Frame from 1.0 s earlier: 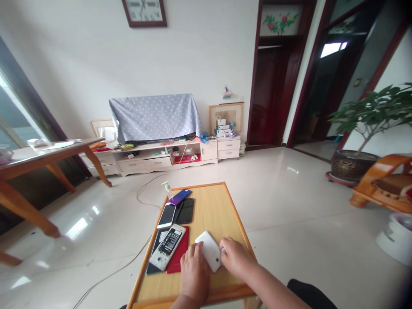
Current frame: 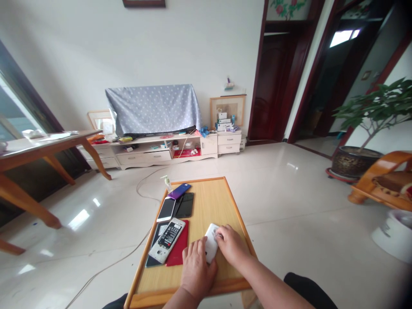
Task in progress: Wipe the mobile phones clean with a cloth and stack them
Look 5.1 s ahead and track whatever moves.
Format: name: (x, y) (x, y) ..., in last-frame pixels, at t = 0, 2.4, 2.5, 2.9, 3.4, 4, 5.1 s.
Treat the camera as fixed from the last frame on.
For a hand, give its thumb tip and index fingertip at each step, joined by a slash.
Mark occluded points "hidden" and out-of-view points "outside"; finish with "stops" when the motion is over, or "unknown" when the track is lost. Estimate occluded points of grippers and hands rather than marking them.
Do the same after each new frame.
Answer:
white smartphone: (211, 241) (196, 301) (188, 304) outside outside outside outside
small white cloth: (216, 233) (207, 293) (203, 295) outside hidden hidden outside
left hand: (210, 259)/(207, 239) outside/(182, 289) outside/(176, 293) outside outside outside outside
right hand: (220, 236)/(218, 237) (198, 294)/(201, 300) (192, 299)/(196, 296) outside unknown

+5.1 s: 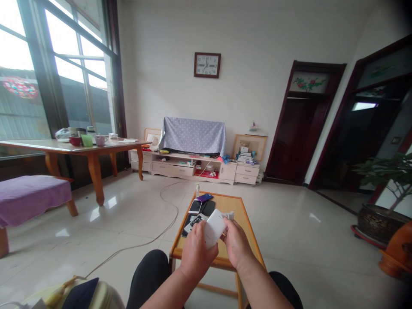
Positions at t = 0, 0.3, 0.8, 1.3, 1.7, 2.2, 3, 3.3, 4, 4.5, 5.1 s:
white smartphone: (214, 228) (217, 229) (221, 241) (217, 225) (216, 226) (218, 231) (215, 230) (215, 232) (214, 232) (216, 233) (213, 230)
small white cloth: (228, 216) (228, 217) (223, 227) (230, 227) (222, 233) (237, 224) (219, 227) (223, 223) (219, 221) (222, 219) (226, 228)
left hand: (210, 244)/(207, 224) (210, 245)/(211, 223) (211, 254)/(221, 232) (206, 232)/(203, 214) (216, 242)/(209, 218) (209, 249)/(211, 221) (209, 245)/(210, 222) (208, 250)/(211, 223) (208, 247)/(211, 223) (207, 249)/(213, 224) (206, 246)/(210, 222)
right hand: (225, 218)/(221, 214) (226, 221)/(224, 215) (224, 230)/(220, 219) (227, 224)/(221, 225) (219, 230)/(212, 232) (232, 222)/(234, 215) (218, 233)/(214, 231) (222, 224)/(223, 228) (219, 224)/(218, 227) (222, 221)/(221, 221) (226, 222)/(225, 227)

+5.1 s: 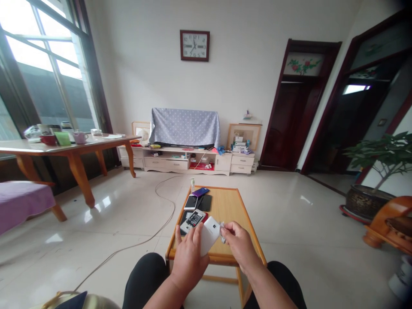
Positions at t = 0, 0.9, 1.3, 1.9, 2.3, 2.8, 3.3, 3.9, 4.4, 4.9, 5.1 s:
white smartphone: (209, 235) (214, 230) (214, 231) (217, 238) (213, 236) (215, 239) (212, 236) (210, 233) (213, 232) (209, 222) (208, 226)
small white cloth: (223, 232) (232, 230) (226, 229) (223, 223) (219, 227) (222, 217) (220, 232) (218, 252) (225, 249) (220, 251) (221, 256)
left hand: (201, 255)/(205, 225) (203, 246)/(210, 220) (205, 249)/(212, 222) (209, 256)/(216, 228) (206, 253)/(210, 226) (207, 258)/(213, 228) (205, 253)/(208, 226) (203, 253)/(205, 225) (202, 245)/(205, 217) (212, 234)/(198, 213) (213, 242)/(199, 212)
right hand: (223, 226)/(222, 230) (230, 222)/(231, 229) (225, 225)/(225, 225) (219, 225)/(222, 227) (216, 229)/(218, 221) (223, 219)/(218, 220) (222, 220)/(224, 212) (221, 223)/(215, 230) (225, 222)/(221, 228) (221, 226)/(216, 227) (215, 234)/(215, 236)

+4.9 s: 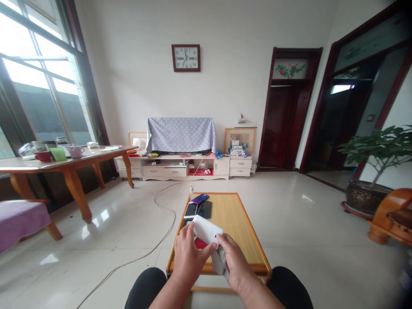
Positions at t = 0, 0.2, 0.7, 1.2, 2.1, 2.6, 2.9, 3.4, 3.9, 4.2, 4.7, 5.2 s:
white smartphone: (207, 231) (207, 235) (203, 238) (204, 243) (203, 248) (205, 250) (218, 260) (217, 253) (213, 252) (215, 252) (216, 247) (220, 243)
small white cloth: (220, 261) (221, 267) (219, 274) (212, 236) (216, 265) (217, 266) (214, 232) (222, 235) (212, 239) (213, 236) (223, 265) (232, 255)
left hand: (211, 244)/(196, 222) (213, 253)/(197, 221) (210, 254)/(197, 220) (209, 258)/(198, 226) (206, 266)/(201, 226) (207, 270)/(204, 228) (216, 286)/(215, 234) (215, 281)/(215, 230) (213, 273)/(211, 229) (215, 276)/(211, 229) (209, 248)/(214, 245) (216, 248)/(216, 252)
right hand: (219, 235)/(215, 236) (214, 244)/(214, 246) (213, 245)/(213, 252) (217, 237)/(215, 229) (211, 247)/(208, 246) (212, 249)/(210, 250) (218, 237)/(216, 239) (224, 232)/(217, 233) (217, 242)/(215, 244) (215, 239)/(214, 235) (214, 251)/(210, 245) (228, 235)/(225, 239)

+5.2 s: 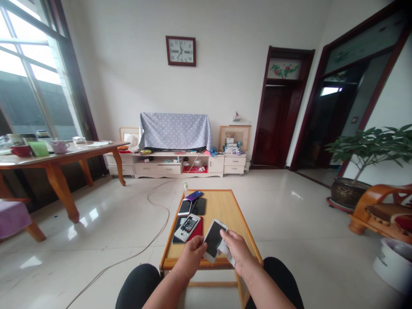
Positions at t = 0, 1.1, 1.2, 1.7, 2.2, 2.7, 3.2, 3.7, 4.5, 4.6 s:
white smartphone: (214, 239) (217, 236) (217, 236) (216, 235) (215, 238) (216, 230) (216, 225) stops
small white cloth: (226, 250) (228, 240) (228, 240) (214, 238) (228, 237) (218, 232) (215, 228) (213, 229) (212, 226) (210, 226)
left hand: (211, 243)/(210, 247) (212, 241)/(211, 235) (213, 241)/(212, 234) (215, 242)/(213, 246) (213, 252)/(206, 238) (214, 241)/(210, 229) (211, 239)/(207, 224) stops
right hand: (222, 230)/(219, 234) (229, 235)/(228, 230) (229, 235)/(228, 230) (216, 239)/(214, 237) (233, 234)/(234, 235) (219, 236)/(215, 236) (216, 233)/(211, 229) (214, 235)/(210, 230) (213, 231)/(207, 227) (213, 230)/(207, 226)

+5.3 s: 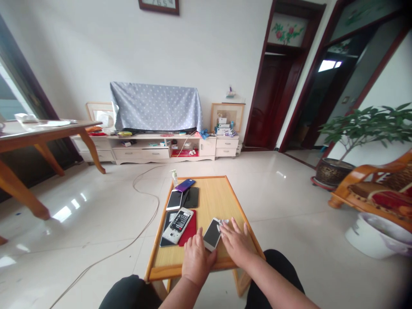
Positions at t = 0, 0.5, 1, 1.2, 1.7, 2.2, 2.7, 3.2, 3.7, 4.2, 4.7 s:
white smartphone: (213, 233) (212, 236) (212, 235) (212, 237) (214, 236) (220, 225) (230, 193) (228, 180) (227, 180) stops
small white cloth: (223, 224) (219, 225) (221, 224) (214, 227) (231, 226) (233, 229) (237, 212) (235, 208) (234, 209) (231, 210) (230, 209)
left hand: (211, 248)/(201, 229) (211, 250)/(202, 230) (210, 251)/(202, 232) (210, 251)/(203, 234) (209, 252)/(202, 236) (219, 239)/(213, 230) (232, 202)/(224, 198) (232, 186)/(225, 184) (227, 186)/(220, 184) (197, 181)/(191, 178) (196, 182)/(187, 179)
right hand: (221, 238)/(216, 230) (217, 234)/(212, 227) (220, 235)/(214, 229) (213, 236)/(207, 230) (230, 235)/(226, 229) (237, 232)/(234, 233) (240, 213)/(237, 215) (237, 208)/(235, 209) (236, 208)/(234, 210) (232, 209)/(231, 213) (230, 209)/(230, 212)

